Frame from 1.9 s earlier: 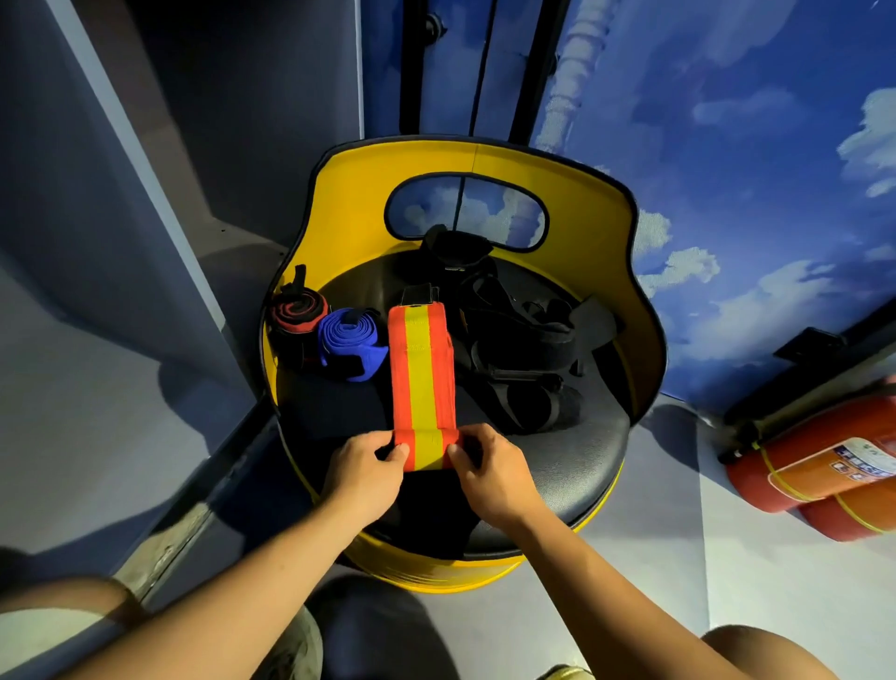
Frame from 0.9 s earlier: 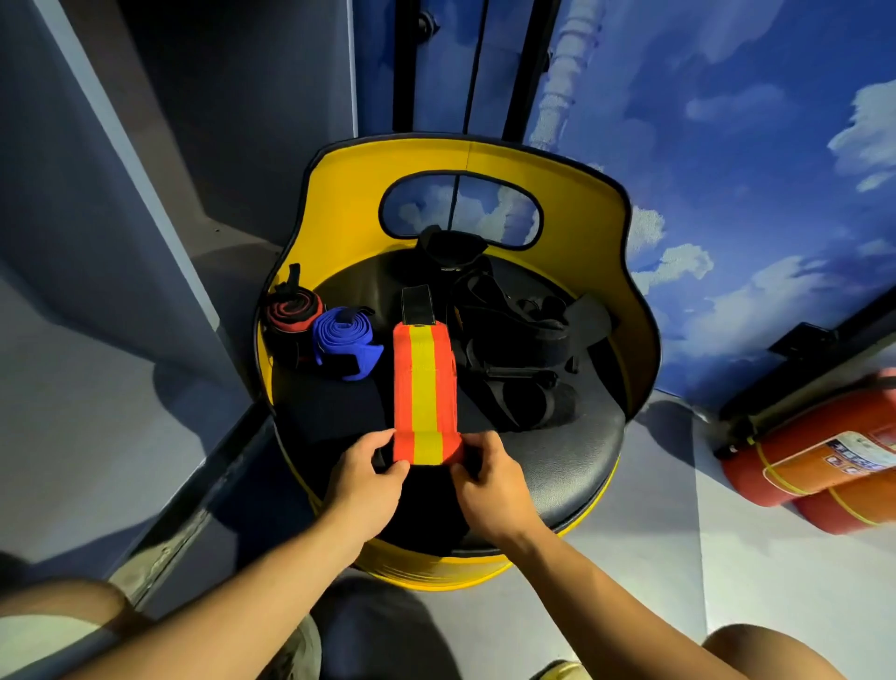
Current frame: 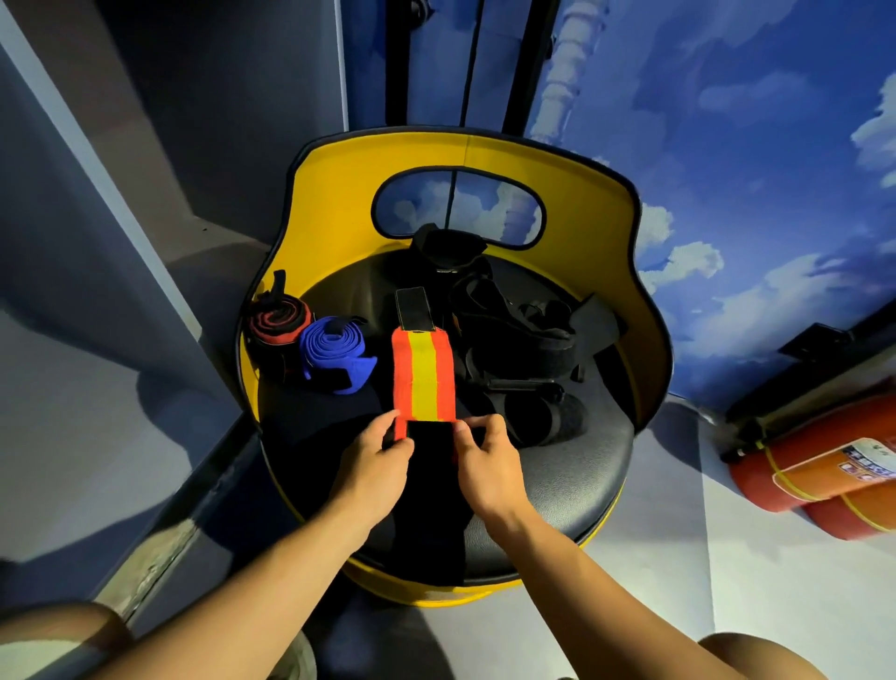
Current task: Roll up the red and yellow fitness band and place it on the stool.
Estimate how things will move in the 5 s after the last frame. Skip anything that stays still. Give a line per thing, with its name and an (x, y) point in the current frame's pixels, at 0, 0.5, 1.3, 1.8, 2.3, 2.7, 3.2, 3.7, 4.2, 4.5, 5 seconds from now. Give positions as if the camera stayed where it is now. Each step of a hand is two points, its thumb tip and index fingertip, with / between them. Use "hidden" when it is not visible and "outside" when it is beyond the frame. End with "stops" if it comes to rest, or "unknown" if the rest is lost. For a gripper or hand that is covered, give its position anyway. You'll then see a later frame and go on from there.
red and yellow fitness band: (424, 381) (421, 401) (422, 395) (419, 406) (417, 392) (419, 414) (417, 425) (419, 421) (422, 434) (420, 425) (425, 442)
left hand: (405, 434)/(400, 403) (399, 438)/(396, 423) (409, 443)/(398, 412) (388, 417)/(392, 417) (395, 402)/(393, 399) (400, 439)/(397, 418) (390, 401)/(385, 414) (397, 440)/(406, 404) (399, 417)/(400, 440) (402, 405)/(395, 411) (415, 424)/(404, 421)
right hand: (458, 423)/(461, 427) (452, 442)/(460, 435) (450, 437)/(449, 421) (444, 429)/(444, 430) (446, 394)/(451, 408) (443, 457)/(443, 434) (438, 411)/(447, 423) (447, 411)/(439, 408) (439, 414)/(441, 426) (431, 397)/(442, 421) (445, 424)/(441, 426)

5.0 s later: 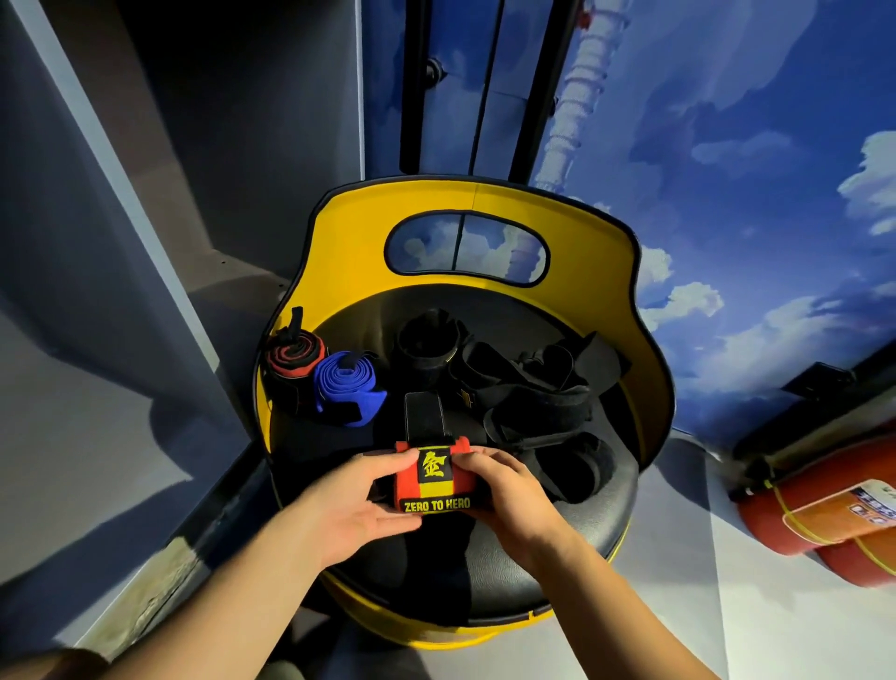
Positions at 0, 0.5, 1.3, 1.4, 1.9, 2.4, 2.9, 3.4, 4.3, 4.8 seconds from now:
red and yellow fitness band: (433, 477) (420, 473) (385, 488) (386, 489) (410, 480) (416, 487) (415, 479) (416, 482) (438, 454) (487, 454)
black strap with gold logo: (426, 344) (426, 344) (426, 344) (426, 344) (426, 344) (426, 344) (428, 337) (435, 342) (451, 335) (451, 335)
black strap with gold logo: (538, 388) (538, 388) (538, 388) (538, 388) (558, 378) (566, 377) (561, 372) (567, 374) (581, 373) (581, 373)
plain black looped band: (568, 467) (568, 467) (568, 467) (568, 467) (600, 457) (617, 460) stops
left hand: (424, 459)/(412, 456) (403, 459)/(403, 455) (369, 466)/(376, 467) (370, 469)/(377, 470) (396, 461)/(397, 461) (402, 464)/(402, 467) (402, 458)/(402, 459) (403, 461)/(404, 461) (421, 444)/(428, 420) (472, 444)/(467, 409)
right hand: (453, 459)/(449, 461) (481, 452)/(476, 444) (448, 513)/(458, 479) (448, 497)/(461, 456) (481, 455)/(486, 412) (472, 433)/(449, 403) (456, 389)/(434, 363) (471, 372)/(457, 361) (492, 395)/(486, 396) (507, 445)/(506, 416)

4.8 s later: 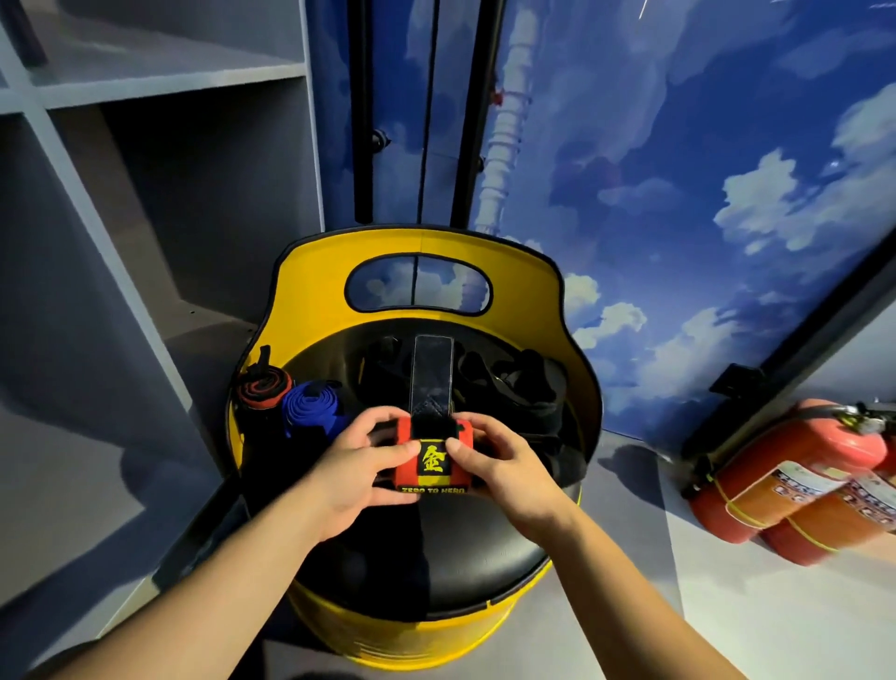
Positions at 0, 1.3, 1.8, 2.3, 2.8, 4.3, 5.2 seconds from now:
red and yellow fitness band: (433, 454) (455, 446) (423, 402) (426, 398) (434, 390) (438, 402) (438, 423)
left hand: (418, 446)/(414, 418) (439, 441)/(432, 416) (410, 406)/(398, 379) (409, 406)/(397, 379) (432, 402)/(408, 373) (423, 402)/(423, 376) (427, 428)/(424, 395)
right hand: (447, 444)/(448, 421) (473, 372)/(461, 376) (445, 403)/(458, 396) (438, 412)/(463, 416) (443, 400)/(442, 399) (443, 411)/(444, 376) (451, 371)/(437, 369)

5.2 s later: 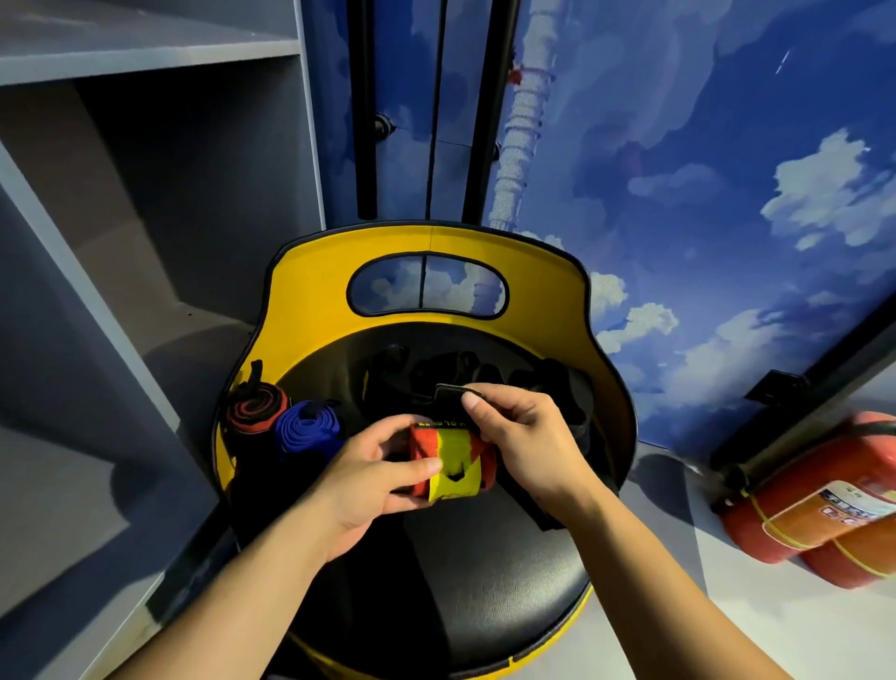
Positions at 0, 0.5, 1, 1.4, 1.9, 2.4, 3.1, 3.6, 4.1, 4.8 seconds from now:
red and yellow fitness band: (452, 458) (430, 428) (457, 459) (435, 435) (432, 427) (439, 432) (428, 427) (427, 409) (437, 466) (422, 494)
left hand: (440, 465)/(435, 423) (420, 435)/(409, 393) (444, 470)/(445, 423) (429, 444)/(418, 397) (424, 442)/(413, 396) (438, 428)/(420, 400) (426, 428)/(407, 393) (422, 431)/(394, 386) (415, 489)/(405, 444) (411, 524)/(403, 494)
right hand: (467, 398)/(451, 395) (466, 407)/(457, 412) (484, 384)/(478, 399) (459, 404)/(450, 413) (444, 429)/(471, 419) (450, 429)/(450, 395) (440, 430)/(444, 388) (441, 422)/(475, 384) (435, 511)/(459, 453) (415, 540)/(439, 484)

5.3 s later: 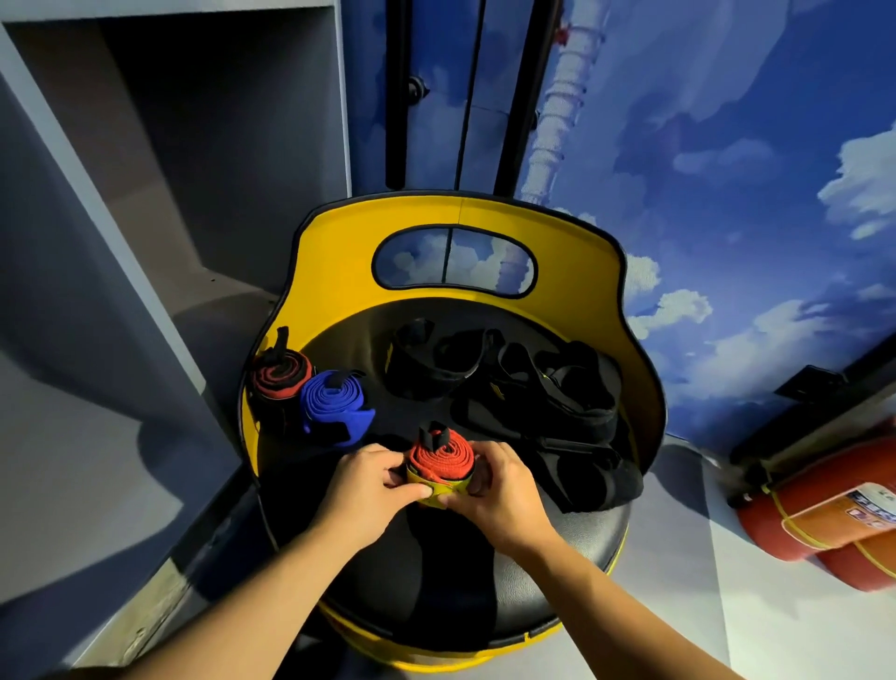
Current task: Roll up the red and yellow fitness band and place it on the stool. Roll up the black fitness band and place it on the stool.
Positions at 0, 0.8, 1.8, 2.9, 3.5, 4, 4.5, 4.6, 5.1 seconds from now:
red and yellow fitness band: (440, 464) (389, 355) (319, 334) (330, 340) stops
black strap with gold logo: (435, 358) (435, 358) (435, 358) (435, 358) (423, 348) (427, 316) (503, 254) (517, 241) (516, 274)
left hand: (424, 491)/(416, 470) (379, 385)/(355, 335) (312, 337)/(303, 330) (459, 443)/(466, 451) (397, 343)/(406, 352) (404, 323)/(400, 318) (475, 197)/(476, 175) (491, 177)/(481, 139) (499, 204)/(490, 154)
right hand: (438, 503)/(459, 453) (397, 392)/(419, 346) (328, 366)/(346, 331) (520, 469)/(516, 470) (418, 361)/(418, 338) (442, 314)/(427, 297) (545, 239)/(522, 208) (567, 210)/(548, 169) (577, 168)/(569, 161)

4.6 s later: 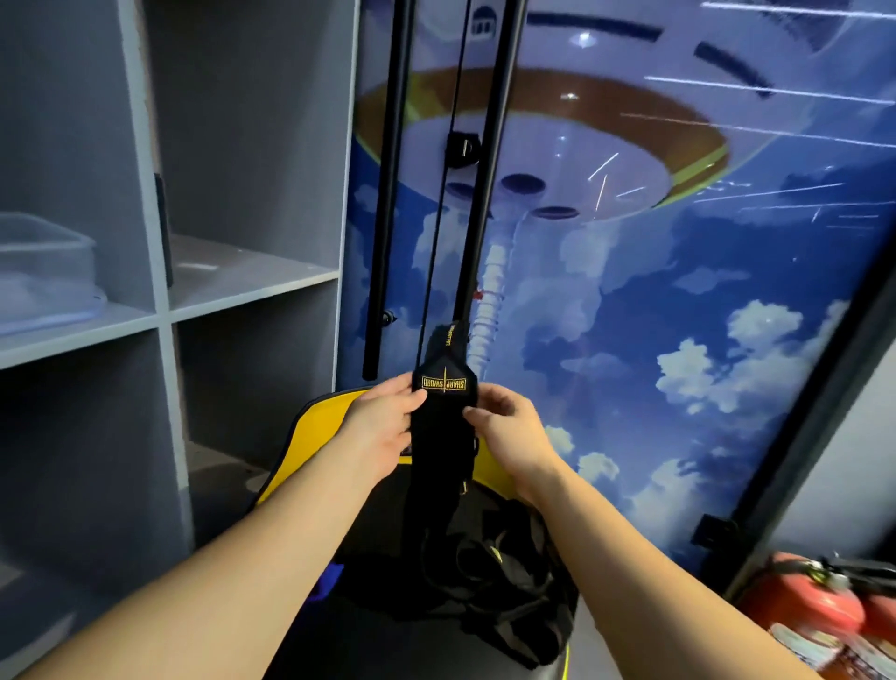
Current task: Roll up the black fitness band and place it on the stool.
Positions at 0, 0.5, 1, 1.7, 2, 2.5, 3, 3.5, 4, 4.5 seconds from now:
black strap with gold logo: (442, 432) (439, 450) (427, 495) (393, 513) (377, 510) (361, 478) (392, 470) (402, 454) (414, 434) (434, 438)
black strap with gold logo: (493, 559) (493, 559) (493, 559) (488, 561) (492, 553) (484, 549) (483, 473) (478, 457) (463, 442) (447, 438)
left hand: (425, 400)/(421, 377) (425, 419)/(423, 392) (419, 454)/(425, 435) (385, 487)/(373, 471) (367, 484)/(353, 471) (340, 440)/(325, 429) (383, 431)/(384, 421) (396, 408)/(395, 392) (426, 398)/(421, 383) (447, 393)/(445, 384)
right hand: (467, 416)/(454, 397) (466, 398)/(465, 392) (473, 460)/(469, 460) (442, 612)/(435, 609) (451, 568)/(449, 561) (492, 528)/(492, 526) (496, 430)/(493, 428) (496, 411)/(493, 409) (481, 398)/(478, 394) (462, 384)/(460, 381)

